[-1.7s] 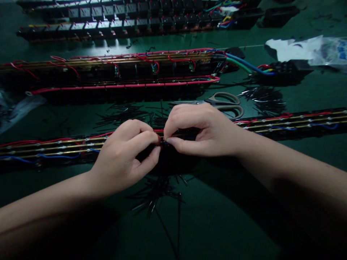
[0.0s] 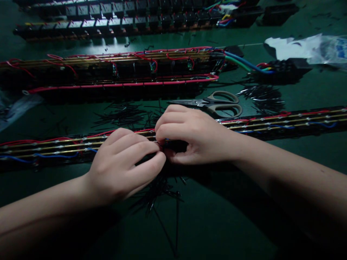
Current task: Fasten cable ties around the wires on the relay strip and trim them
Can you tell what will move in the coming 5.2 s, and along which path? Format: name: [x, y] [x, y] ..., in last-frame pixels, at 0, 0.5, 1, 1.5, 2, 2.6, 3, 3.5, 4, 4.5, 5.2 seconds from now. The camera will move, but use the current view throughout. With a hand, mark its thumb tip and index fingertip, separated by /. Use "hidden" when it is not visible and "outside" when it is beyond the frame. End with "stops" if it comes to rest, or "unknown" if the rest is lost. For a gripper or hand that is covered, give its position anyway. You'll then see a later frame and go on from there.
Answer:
black cable tie: [163, 147] [164, 149] [165, 150] [165, 152] [166, 154] [167, 155] [167, 160] [166, 152] stops
left hand: [157, 157]/[162, 159] [157, 161]/[162, 160] [156, 159]/[163, 160] [158, 166]/[166, 163] [157, 172]/[166, 169] [156, 170]/[164, 169] [166, 203]/[170, 200] [159, 160]/[164, 159] [160, 162]/[165, 162] [161, 164]/[166, 163] [162, 165]/[166, 165]
right hand: [166, 147]/[161, 146] [166, 146]/[162, 144] [167, 144]/[161, 144] [169, 142]/[163, 144] [170, 138]/[162, 140] [169, 140]/[162, 141] [170, 139]/[163, 141] [166, 143]/[162, 142] [169, 142]/[162, 142] [169, 140]/[162, 141] [169, 139]/[163, 141]

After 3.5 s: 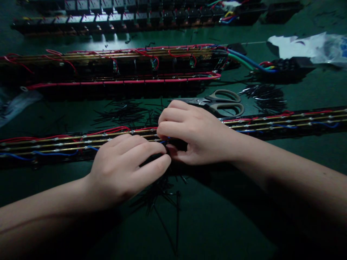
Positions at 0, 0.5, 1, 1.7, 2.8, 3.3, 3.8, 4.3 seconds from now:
long black relay strip with brass rails and red and blue wires: [173, 139] [173, 139] [173, 139] [173, 139] [169, 137] [174, 136] [195, 133] [194, 130]
left hand: [161, 158]/[166, 158] [161, 161]/[167, 161] [162, 162]/[167, 162] [163, 164]/[167, 164] [127, 158]/[128, 137] [104, 144]/[107, 139] [126, 142]/[128, 136] [143, 169]/[145, 167]
right hand: [168, 141]/[163, 141] [170, 141]/[163, 141] [170, 139]/[164, 140] [170, 138]/[165, 140] [161, 142]/[154, 129] [166, 140]/[159, 130] [190, 138]/[182, 131] [163, 142]/[159, 144]

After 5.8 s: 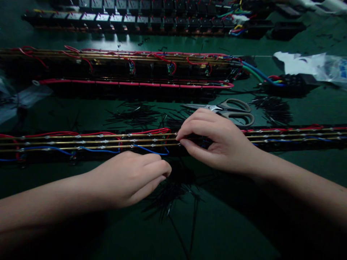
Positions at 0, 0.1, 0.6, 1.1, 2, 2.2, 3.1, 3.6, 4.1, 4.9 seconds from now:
black cable tie: [168, 178] [169, 175] [171, 173] [187, 159] [177, 148] [174, 146] [171, 141] [167, 144] [167, 135] [165, 134]
left hand: [159, 174]/[165, 177] [160, 174]/[164, 176] [158, 174]/[169, 172] [150, 147]/[153, 137] [156, 149]/[156, 133] [157, 146]/[154, 133] [159, 132]/[161, 133] [157, 130]/[163, 125] [154, 127]/[162, 127] [155, 126]/[157, 122]
right hand: [182, 139]/[178, 141] [180, 142]/[179, 144] [175, 173]/[173, 174] [187, 160]/[186, 164] [182, 150]/[177, 152] [179, 147]/[173, 149] [174, 142]/[176, 149] [173, 144]/[171, 148] [173, 136]/[169, 140] [173, 136]/[168, 140]

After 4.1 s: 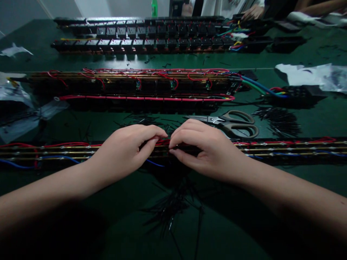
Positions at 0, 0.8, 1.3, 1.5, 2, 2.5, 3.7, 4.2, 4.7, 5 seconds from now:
left hand: [157, 139]/[165, 138] [158, 138]/[159, 134] [159, 137]/[156, 134] [159, 137]/[158, 136] [159, 139]/[164, 138] [158, 142]/[166, 142] [158, 145]/[166, 143] stops

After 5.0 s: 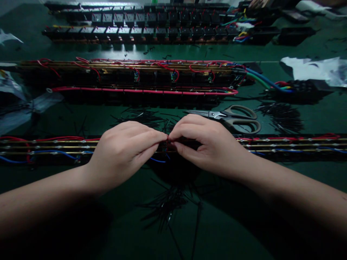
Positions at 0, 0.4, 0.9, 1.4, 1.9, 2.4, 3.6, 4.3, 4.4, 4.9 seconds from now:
right hand: [174, 140]/[168, 143] [175, 140]/[168, 144] [174, 140]/[168, 144] [175, 140]/[169, 144] [175, 141]/[169, 145] [174, 142]/[171, 144] [176, 144]/[176, 152] [182, 147]/[186, 155] [183, 147]/[187, 155] [187, 137]/[187, 143]

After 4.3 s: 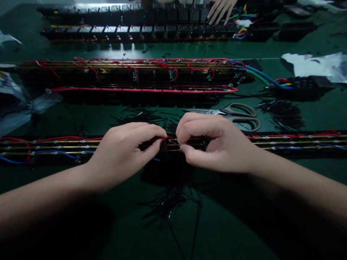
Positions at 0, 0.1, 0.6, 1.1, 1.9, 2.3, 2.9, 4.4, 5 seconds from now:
black cable tie: [172, 142] [172, 142] [172, 143] [161, 130] [160, 131] [161, 126] [162, 126] [161, 128] [168, 145]
left hand: [160, 139]/[166, 139] [160, 139]/[166, 139] [159, 140]/[164, 140] [160, 131]/[161, 133] [159, 130]/[159, 130] [162, 129]/[162, 130] [163, 128]/[162, 130] [154, 121]/[154, 121] [159, 189]/[171, 190]
right hand: [181, 146]/[185, 154] [182, 145]/[186, 154] [186, 135]/[185, 142] [175, 141]/[165, 140] [173, 139]/[164, 138] [173, 138]/[163, 139] [173, 138]/[164, 140] stops

